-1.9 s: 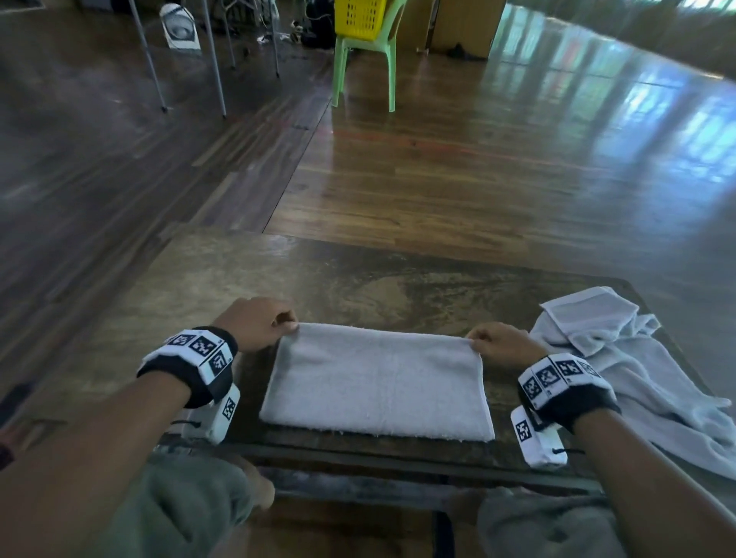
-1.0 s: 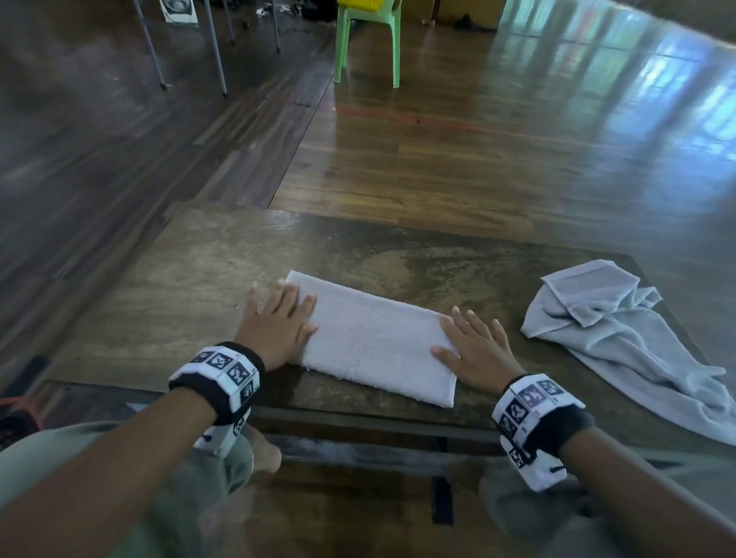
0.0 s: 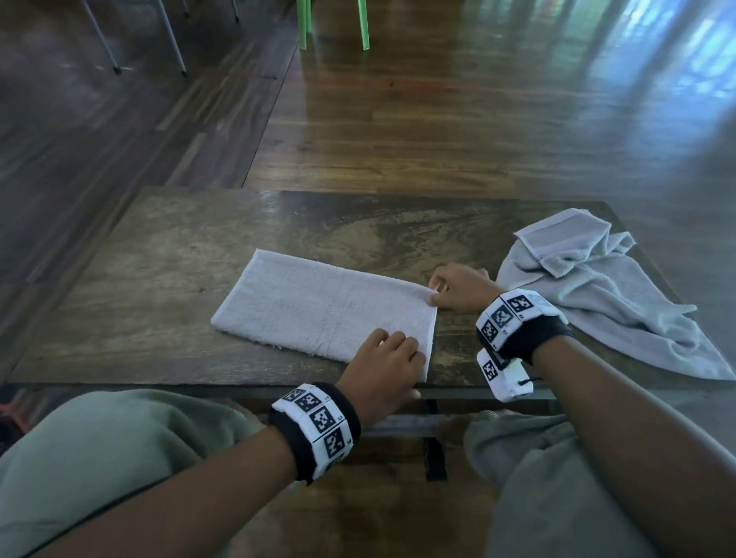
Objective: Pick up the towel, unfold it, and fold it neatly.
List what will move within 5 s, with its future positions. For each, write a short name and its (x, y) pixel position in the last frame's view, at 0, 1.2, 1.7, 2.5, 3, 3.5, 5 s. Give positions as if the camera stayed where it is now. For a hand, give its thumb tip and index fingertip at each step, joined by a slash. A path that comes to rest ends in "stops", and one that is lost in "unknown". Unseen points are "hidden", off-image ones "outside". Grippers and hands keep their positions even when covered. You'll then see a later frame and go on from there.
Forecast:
white towel with checkered stripe: (331, 311) (376, 314) (352, 314) (354, 315) (352, 320) (345, 362) (345, 356)
left hand: (416, 410)/(408, 376) (341, 298)/(329, 312) (289, 304)/(278, 318) (293, 300)/(289, 306) (288, 303)/(282, 311) (300, 300)/(306, 305) (329, 350)/(318, 312)
right hand: (427, 298)/(432, 292) (418, 247)/(407, 241) (337, 253)/(341, 257) (346, 251)/(345, 256) (343, 258)/(336, 260) (383, 308)/(392, 316) (361, 347)/(380, 308)

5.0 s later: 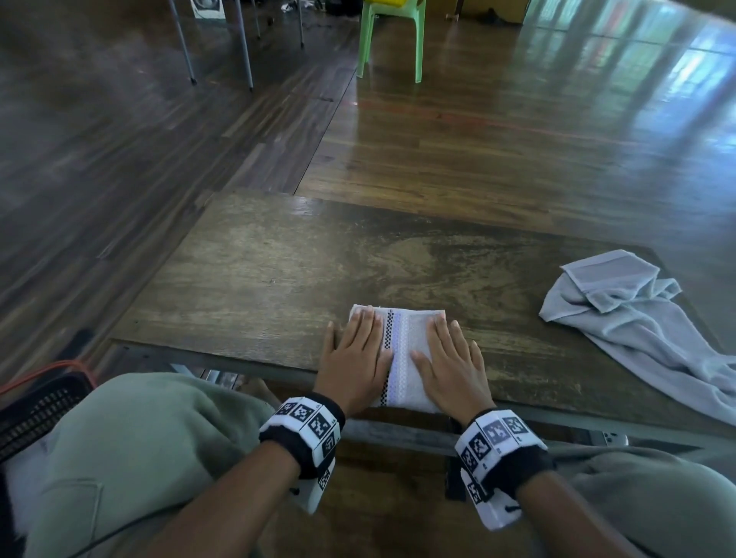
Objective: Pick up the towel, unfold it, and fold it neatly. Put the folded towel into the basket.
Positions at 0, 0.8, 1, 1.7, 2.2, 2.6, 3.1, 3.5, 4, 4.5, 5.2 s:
white towel with checkered stripe: (400, 357) (397, 358) (397, 358) (404, 359) (436, 334) (418, 335) (33, 408) outside (31, 501) (73, 454) (80, 459)
left hand: (389, 348)/(377, 314) (355, 326)/(344, 319) (362, 339)/(346, 321) (366, 343)/(367, 321) (372, 316)/(368, 267) (322, 323)/(329, 270) outside outside outside (6, 479)/outside (9, 485)/outside
right hand: (414, 351)/(433, 318) (452, 336)/(449, 344) (437, 343)/(440, 362) (452, 349)/(457, 329) (515, 321)/(518, 278) (521, 324)/(491, 305) (80, 385)/(78, 358) outside (30, 477)/(30, 469) (78, 430)/(81, 421) (83, 436)/(90, 426)

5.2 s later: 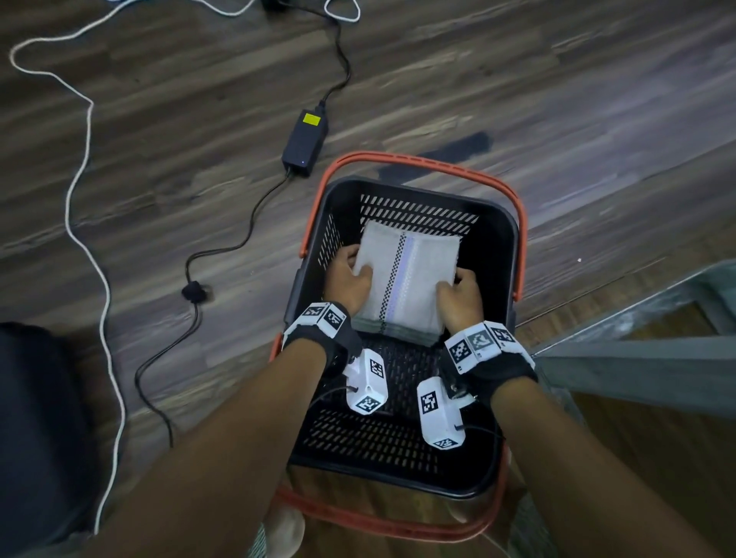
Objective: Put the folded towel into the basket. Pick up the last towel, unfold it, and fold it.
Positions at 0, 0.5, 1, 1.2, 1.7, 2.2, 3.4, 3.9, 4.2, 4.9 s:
left hand: (368, 263)/(360, 247) (387, 261)/(381, 231) (388, 272)/(382, 239) (387, 285)/(373, 289) unknown
right hand: (445, 283)/(449, 271) (423, 280)/(442, 248) (419, 285)/(435, 253) (441, 268)/(442, 284) unknown

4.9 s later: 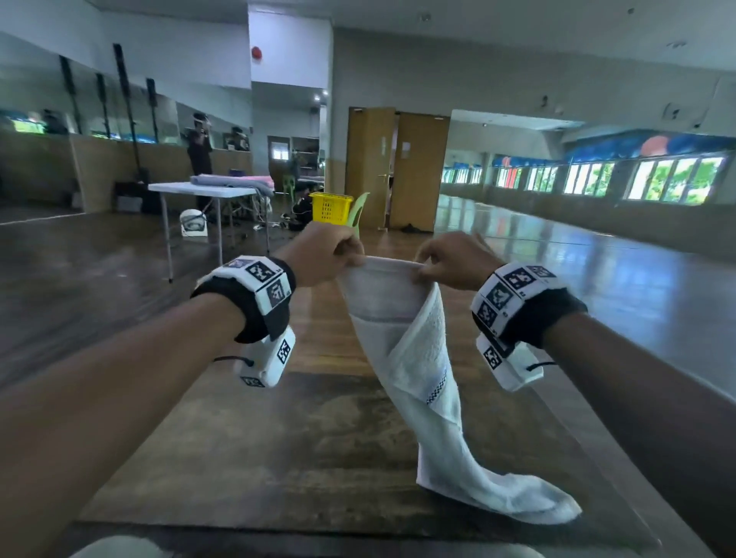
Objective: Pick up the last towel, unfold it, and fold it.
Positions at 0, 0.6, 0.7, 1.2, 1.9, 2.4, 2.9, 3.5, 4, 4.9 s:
white towel with checkered stripe: (428, 397) (300, 394) (298, 390) (303, 337) (337, 290) (327, 344) (322, 385) (325, 461) (330, 438) (331, 440)
left hand: (362, 259)/(359, 260) (220, 242)/(218, 246) (210, 235)/(213, 240) (174, 94)/(178, 103) outside (228, 183)/(229, 188) (257, 282)/(259, 283) (244, 488)/(240, 492) (267, 444)/(264, 451) (256, 483)/(260, 480)
right hand: (413, 267)/(414, 265) (402, 280)/(401, 282) (407, 263)/(408, 266) (450, 124)/(451, 118) outside (432, 194)/(429, 190) (411, 284)/(407, 285) (405, 510)/(399, 507) (401, 439)/(397, 448) (410, 495)/(404, 495)

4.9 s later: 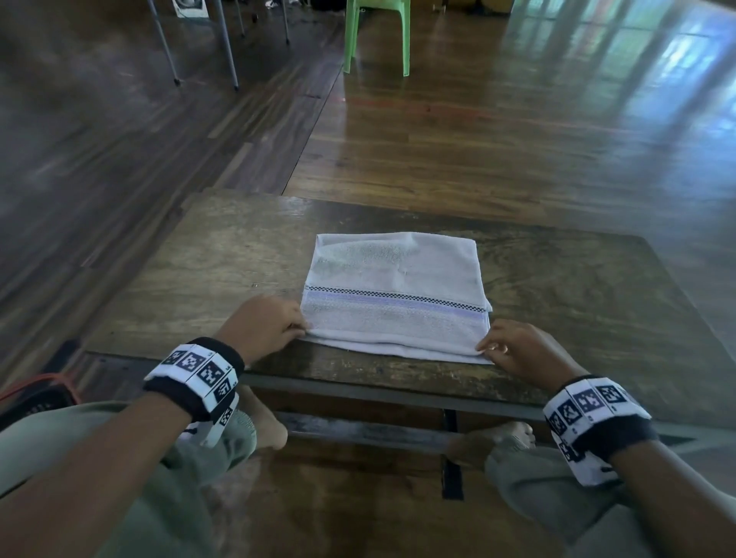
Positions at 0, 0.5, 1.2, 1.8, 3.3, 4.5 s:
white towel with checkered stripe: (397, 296) (397, 296) (395, 300) (395, 279) (444, 204) (399, 329)
left hand: (307, 330)/(310, 326) (300, 353)/(307, 330) (292, 345)/(297, 342) (290, 290)/(295, 290) outside (299, 270)/(294, 265)
right hand: (486, 355)/(478, 354) (489, 376)/(480, 354) (492, 362)/(487, 354) (503, 328)/(500, 321) outside (519, 283)/(512, 282)

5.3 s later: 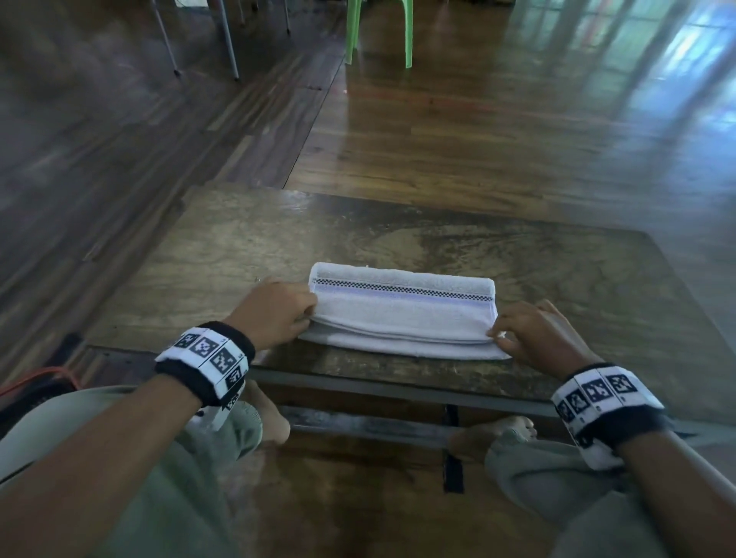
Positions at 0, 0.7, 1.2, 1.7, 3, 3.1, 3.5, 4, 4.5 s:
white towel with checkered stripe: (404, 312) (404, 315) (404, 313) (417, 351) (400, 342) (399, 341) (396, 336) (381, 327) (355, 318)
left hand: (303, 317)/(302, 317) (301, 353)/(307, 339) (305, 331)/(309, 328) (299, 287)/(306, 293) (324, 284)/(323, 285) (311, 276)/(313, 280) (376, 343)/(366, 305) (313, 299)/(307, 273) (441, 405)/(442, 369)
right hand: (500, 341)/(491, 338) (504, 372)/(493, 352) (508, 351)/(497, 342) (536, 304)/(525, 309) (461, 299)/(458, 303) (472, 299)/(468, 301) (414, 332)/(422, 298) (450, 335)/(456, 307) (456, 307)/(458, 312)

